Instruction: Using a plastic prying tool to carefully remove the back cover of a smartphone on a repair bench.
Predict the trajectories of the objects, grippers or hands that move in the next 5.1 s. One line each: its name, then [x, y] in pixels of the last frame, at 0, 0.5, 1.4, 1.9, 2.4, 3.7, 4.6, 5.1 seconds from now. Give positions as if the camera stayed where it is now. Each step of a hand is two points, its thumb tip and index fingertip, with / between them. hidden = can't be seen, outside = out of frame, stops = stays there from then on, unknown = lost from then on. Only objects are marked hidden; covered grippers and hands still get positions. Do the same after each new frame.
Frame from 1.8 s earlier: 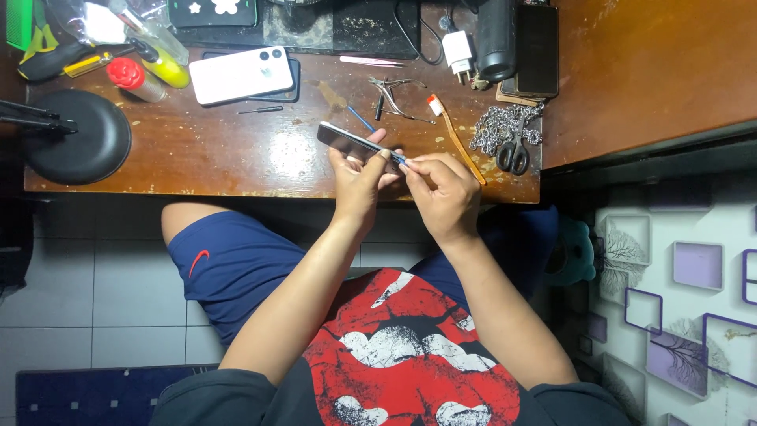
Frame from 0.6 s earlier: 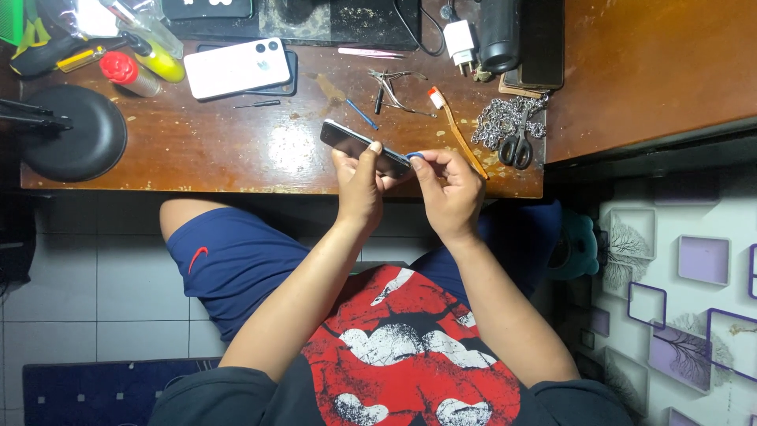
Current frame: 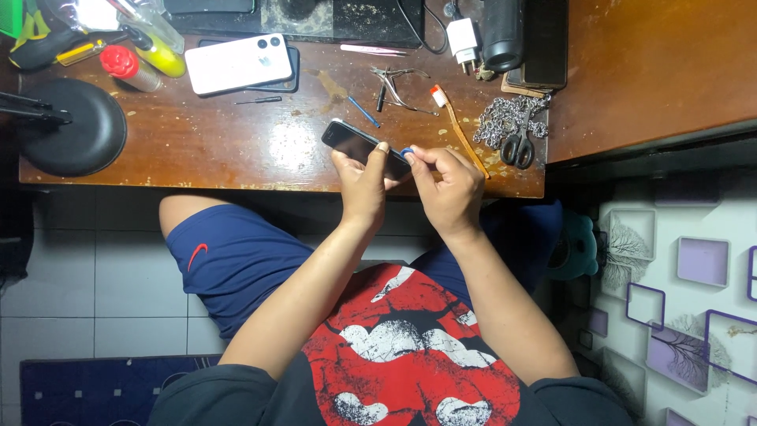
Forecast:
blue plastic prying pick: [407, 151] [398, 151] [401, 149] [400, 154] [390, 152] [381, 155] [386, 143] [384, 144]
left hand: [381, 151]/[358, 149] [378, 151]/[356, 148] [368, 153]/[359, 146] [394, 168]/[358, 139] [401, 165]/[359, 134] [393, 167]/[358, 146] [405, 167]/[364, 137] [401, 166]/[362, 135]
right hand: [411, 153]/[412, 151] [405, 152]/[402, 154] [406, 149]/[408, 146] [404, 154]/[405, 153] [394, 154]/[391, 157] [386, 157]/[386, 162] [392, 150]/[392, 146] [388, 153]/[389, 145]

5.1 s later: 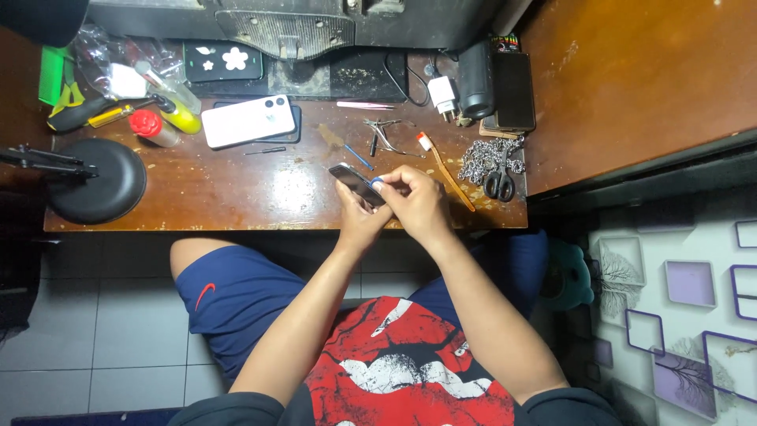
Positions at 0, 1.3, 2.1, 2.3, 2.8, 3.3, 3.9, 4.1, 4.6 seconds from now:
black smartphone: [357, 186] [414, 178] [386, 176] [382, 177] [380, 178] [379, 179] [372, 183] [401, 180] [397, 181]
blue plastic prying pick: [376, 181] hidden [426, 162] [416, 175] [407, 180] [403, 184] hidden hidden hidden
left hand: [393, 201]/[357, 174] [418, 211]/[392, 139] [406, 180]/[361, 149] [390, 166]/[352, 154] [376, 161]/[348, 161] [378, 163]/[348, 157] [370, 163]/[335, 152] [409, 196]/[404, 148] [405, 201]/[389, 143]
right hand: [380, 188]/[381, 182] [424, 163]/[430, 168] [428, 166]/[436, 147] [417, 179]/[423, 170] [412, 182]/[414, 177] [408, 186]/[404, 176] [411, 183]/[410, 173] [427, 164]/[400, 167] [427, 173]/[420, 165]

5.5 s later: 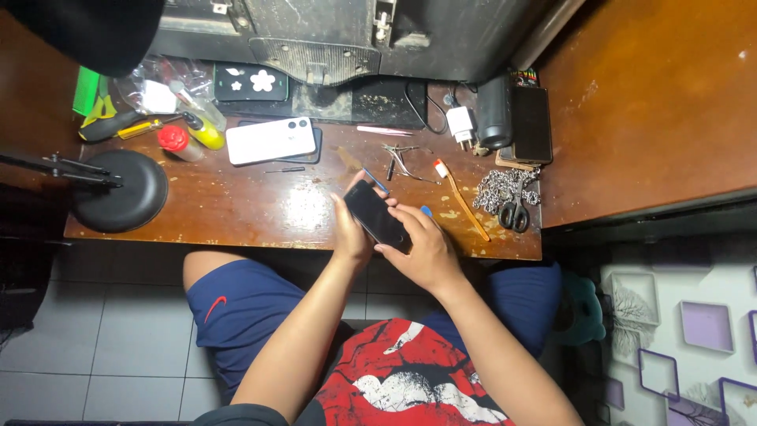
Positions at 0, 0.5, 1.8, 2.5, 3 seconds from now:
left hand: [328, 194]/[365, 175] [337, 196]/[372, 175] [346, 193]/[372, 171] [366, 203]/[367, 183] [362, 235]/[379, 192]
right hand: [380, 248]/[387, 209] [387, 248]/[390, 218] [397, 237]/[398, 210] [393, 243]/[390, 204] [397, 238]/[385, 197]

